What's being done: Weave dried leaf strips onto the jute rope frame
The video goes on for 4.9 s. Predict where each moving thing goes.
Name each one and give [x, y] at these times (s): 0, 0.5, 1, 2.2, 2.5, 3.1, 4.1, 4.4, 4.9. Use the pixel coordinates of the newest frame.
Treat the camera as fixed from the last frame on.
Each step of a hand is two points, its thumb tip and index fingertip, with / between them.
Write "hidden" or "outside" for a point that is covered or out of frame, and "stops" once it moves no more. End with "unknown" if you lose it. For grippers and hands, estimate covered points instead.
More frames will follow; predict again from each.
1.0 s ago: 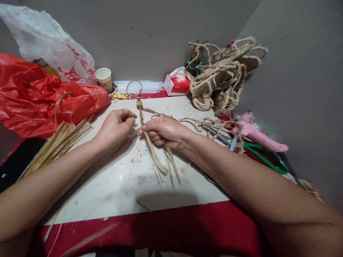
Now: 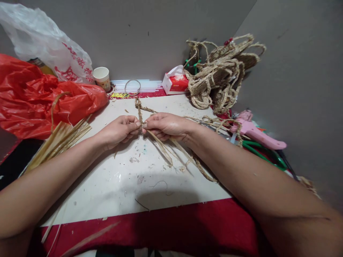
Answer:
narrow dried leaf strip: hidden hidden hidden hidden hidden hidden hidden [39, 149] [41, 136]
left hand: [144, 125]/[140, 130] [143, 129]/[139, 136] [143, 128]/[137, 134] [147, 132]/[146, 135] [145, 130]/[138, 133] [117, 133]/[108, 136] [73, 132]/[67, 134] [57, 125]/[55, 128] [57, 105]/[49, 105]
right hand: [143, 128]/[146, 132] [144, 132]/[147, 138] [145, 133]/[152, 142] [136, 125]/[150, 134] [138, 125]/[151, 131] [138, 127]/[149, 133] [137, 128]/[149, 133] stops

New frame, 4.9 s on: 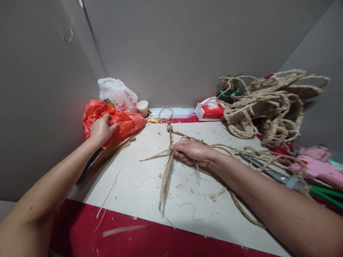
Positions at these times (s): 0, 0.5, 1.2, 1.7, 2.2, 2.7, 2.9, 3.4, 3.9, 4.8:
narrow dried leaf strip: [106, 143] [109, 154] [123, 161] [97, 168] [108, 178] [111, 171] [116, 164] [156, 152] [161, 152] [157, 155]
left hand: [118, 126]/[113, 125] [122, 144]/[118, 144] [133, 160]/[131, 159] [107, 157]/[105, 156] [117, 172]/[116, 175] [120, 170]/[119, 173] [127, 161]/[123, 161] [166, 150]/[161, 149] [168, 150]/[166, 147] [174, 146]/[168, 151]
right hand: [168, 148]/[179, 154] [168, 148]/[180, 154] [170, 150]/[181, 155] [169, 151]/[180, 156] [169, 150]/[180, 156] [169, 150]/[180, 155] [169, 149]/[180, 154] [169, 144]/[181, 150] [169, 142]/[178, 150] [168, 141]/[178, 150]

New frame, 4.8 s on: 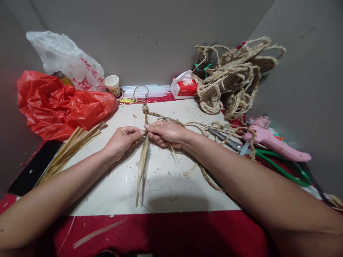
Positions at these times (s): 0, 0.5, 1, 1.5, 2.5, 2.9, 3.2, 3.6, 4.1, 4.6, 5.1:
narrow dried leaf strip: [130, 144] [118, 158] hidden hidden hidden hidden hidden hidden hidden hidden hidden
left hand: [149, 132]/[143, 138] [144, 132]/[142, 135] [143, 131]/[140, 136] [141, 131]/[139, 135] [142, 136]/[140, 130] [145, 138]/[143, 133] [148, 145]/[148, 135] [138, 130]/[140, 127] [147, 137]/[145, 139] [149, 139]/[143, 140] [147, 139]/[146, 139]
right hand: [141, 126]/[153, 135] [141, 132]/[153, 137] [142, 130]/[149, 135] [143, 134]/[144, 136] [144, 133]/[150, 134] [144, 135]/[153, 138] [145, 137]/[154, 138] [144, 135]/[150, 134] [147, 138]/[153, 140] [151, 139]/[158, 142] [151, 139]/[159, 143]

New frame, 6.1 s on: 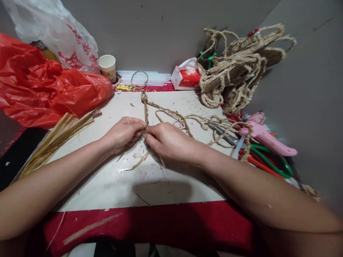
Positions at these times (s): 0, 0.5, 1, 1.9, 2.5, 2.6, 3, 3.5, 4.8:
left hand: [148, 127]/[139, 133] [149, 125]/[146, 130] [148, 131]/[146, 134] [151, 149]/[148, 152] [145, 128]/[144, 136] [145, 129]/[144, 136] [148, 130]/[144, 137] [146, 129]/[139, 137] unknown
right hand: [147, 136]/[151, 145] [147, 110]/[154, 122] [144, 127]/[154, 132] [143, 131]/[148, 134] [144, 133]/[148, 138] [146, 133]/[150, 139] [149, 132]/[152, 139] [146, 138]/[149, 144] [139, 126]/[152, 135]

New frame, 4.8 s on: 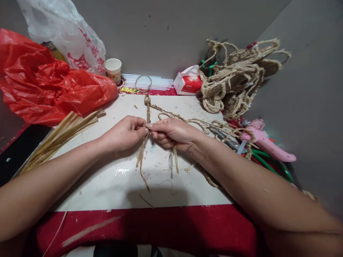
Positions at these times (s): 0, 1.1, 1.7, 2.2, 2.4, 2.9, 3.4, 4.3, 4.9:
right hand: [144, 126]/[156, 135] [146, 130]/[149, 136] [153, 134]/[159, 142] [149, 148]/[154, 157] [149, 155]/[164, 163] [143, 128]/[156, 139] [145, 132]/[153, 140] [146, 132]/[152, 137] [153, 135]/[159, 144]

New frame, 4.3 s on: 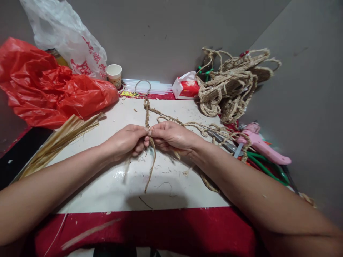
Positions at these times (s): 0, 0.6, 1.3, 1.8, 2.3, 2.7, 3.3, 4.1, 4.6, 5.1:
braided leaf rope: [147, 121] [147, 122] [148, 133] [148, 139] [150, 143] [150, 144] [149, 145] [141, 126] [145, 122] [152, 124]
wide pale dried leaf strip: hidden hidden hidden hidden hidden hidden [63, 136] [93, 65] [159, 171] [154, 174]
tapered brown dried leaf strip: hidden hidden hidden hidden hidden hidden [51, 146] [106, 129] stops
right hand: [145, 135]/[152, 140] [153, 138]/[158, 146] [96, 125]/[95, 125] [96, 117]/[97, 120] [91, 123]/[98, 122] [93, 130]/[90, 129] [82, 116]/[86, 119] [79, 44]/[86, 45] [150, 149]/[156, 150] [156, 150]/[158, 155]

